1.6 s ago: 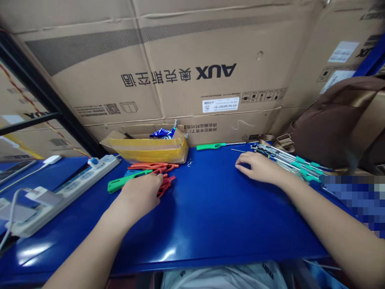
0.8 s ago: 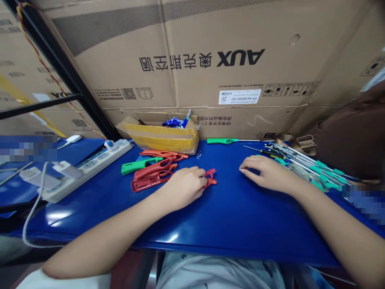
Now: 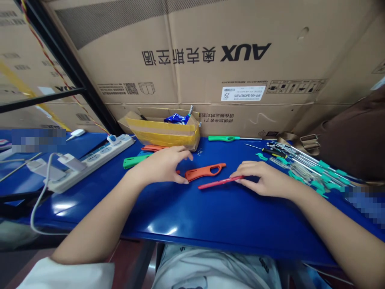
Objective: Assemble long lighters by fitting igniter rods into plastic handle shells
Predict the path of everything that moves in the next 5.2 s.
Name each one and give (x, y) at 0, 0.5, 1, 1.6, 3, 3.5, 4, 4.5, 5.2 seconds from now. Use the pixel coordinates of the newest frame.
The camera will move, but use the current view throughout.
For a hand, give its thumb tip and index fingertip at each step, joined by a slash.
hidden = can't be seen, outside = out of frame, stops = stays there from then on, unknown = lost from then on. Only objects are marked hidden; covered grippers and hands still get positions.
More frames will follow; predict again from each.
crimson handle shell half: (220, 183) (221, 188) (221, 191) (222, 184) (228, 166) (227, 165) (219, 161) stops
orange handle shell: (204, 172) (203, 173) (203, 173) (200, 170) (161, 176) stops
red handle shell half: (153, 183) (155, 187) (209, 196) (223, 193) (223, 193) (231, 180) (234, 178) stops
left hand: (188, 183)/(192, 162) (159, 183)/(167, 185) (214, 198)/(219, 195) (203, 172)/(202, 161) (199, 174)/(203, 165) (220, 185)/(228, 175) (219, 187)/(225, 175) (218, 184)/(225, 175) (217, 183)/(221, 174)
right hand: (237, 180)/(229, 181) (244, 190)/(228, 182) (225, 198)/(220, 190) (244, 187)/(243, 186) (237, 176)/(237, 177) (239, 173)/(236, 177) (286, 164)/(286, 163) (308, 160)/(304, 156) (305, 150)/(303, 148)

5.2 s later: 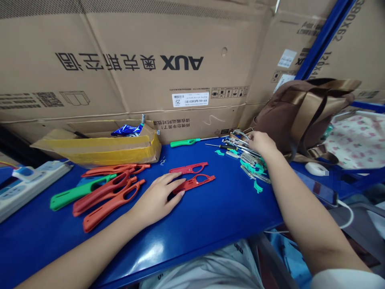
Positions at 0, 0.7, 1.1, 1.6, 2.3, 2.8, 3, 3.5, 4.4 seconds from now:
red handle shell half: (192, 183) (182, 180) (178, 181) (172, 183) (178, 181) stops
metal igniter rod with green collar and wires: hidden (201, 167) (199, 169) (197, 176) (201, 176) stops
left hand: (183, 192)/(187, 181) (178, 189)/(184, 180) (174, 185)/(174, 181) (170, 177)/(173, 174) (182, 190)/(181, 181) (177, 191)/(181, 185) (177, 188)/(180, 183) (175, 185)/(177, 184) (179, 188)/(182, 181)
right hand: (248, 142)/(246, 141) (197, 169)/(198, 169) (197, 169)/(198, 175) (197, 177)/(197, 184) (200, 180)/(213, 183) (204, 176)/(204, 178) (201, 178)/(201, 181) (203, 179)/(201, 179) (205, 178)/(203, 180)

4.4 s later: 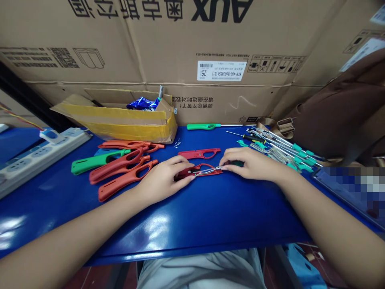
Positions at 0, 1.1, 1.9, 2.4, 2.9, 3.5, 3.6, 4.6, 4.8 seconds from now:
red handle shell half: (196, 171) (196, 172) (196, 174) (196, 176) (196, 176) (196, 175) (196, 175) (198, 181) (198, 183)
metal igniter rod with green collar and wires: (221, 167) (221, 171) (220, 173) (215, 174) (212, 171) (217, 175) (217, 175) (225, 183) (212, 186)
left hand: (194, 176)/(197, 168) (191, 176)/(192, 173) (193, 176)/(192, 178) (193, 171)/(193, 172) (194, 170)/(192, 174) (195, 172)/(193, 175) (194, 172)/(193, 175) (198, 178)/(201, 177) (198, 181)/(203, 180)
right hand: (224, 169)/(220, 171) (217, 176)/(212, 171) (215, 178)/(217, 175) (212, 179)/(216, 176) (213, 173)/(213, 175) (220, 180)/(215, 180) (221, 180)/(214, 179) (219, 177)/(217, 175) (208, 182)/(203, 178)

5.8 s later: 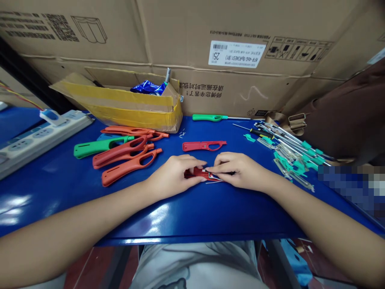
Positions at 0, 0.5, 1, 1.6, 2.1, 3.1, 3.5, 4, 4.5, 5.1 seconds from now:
red handle shell half: (199, 174) (206, 172) (205, 170) (203, 169) (201, 171) (203, 169) (202, 170) (201, 169) (202, 168) (207, 169)
metal igniter rod with green collar and wires: (217, 178) (243, 178) (244, 173) (227, 173) (220, 174) (219, 174) (224, 174) (223, 174) (225, 175) (243, 167)
small green plastic trigger: (250, 137) (250, 137) (249, 138) (216, 166) (211, 167) (213, 171) (214, 170) (211, 168) (212, 167) (214, 168)
right hand: (214, 174)/(206, 175) (229, 152)/(221, 151) (251, 141)/(251, 140) (225, 169)/(226, 171) (221, 171)/(220, 174) (220, 172)/(218, 177) (224, 169)/(222, 170) (219, 177)/(214, 177) (219, 179)/(213, 179) (259, 143)/(259, 138)

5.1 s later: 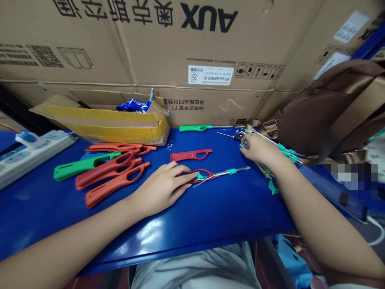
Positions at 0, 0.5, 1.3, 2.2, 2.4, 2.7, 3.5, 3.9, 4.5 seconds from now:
red handle shell half: (194, 177) (193, 177) (186, 180) (183, 182) (184, 181) (189, 180) (192, 172) stops
metal igniter rod with green collar and wires: (227, 173) (227, 173) (247, 167) (218, 175) (219, 174) (219, 174) (217, 169) (217, 170) (216, 172)
clear lighter fuel tank: hidden (236, 150) (195, 174) (190, 176) (188, 175) (181, 167) (182, 168) (186, 173) (188, 177)
left hand: (189, 184)/(199, 176) (190, 184)/(200, 177) (194, 179)/(199, 172) (194, 182)/(198, 177) (192, 180)/(197, 177) (187, 171)/(188, 168) (187, 170)/(187, 175) (190, 175)/(195, 177) (192, 177)/(197, 179)
right hand: (241, 148)/(241, 144) (236, 151)/(235, 150) (200, 181)/(195, 175) (202, 178)/(200, 173) (205, 175)/(199, 166) (210, 177)/(205, 175) (205, 177)/(207, 176) (199, 176)/(201, 175) (199, 177)/(201, 180)

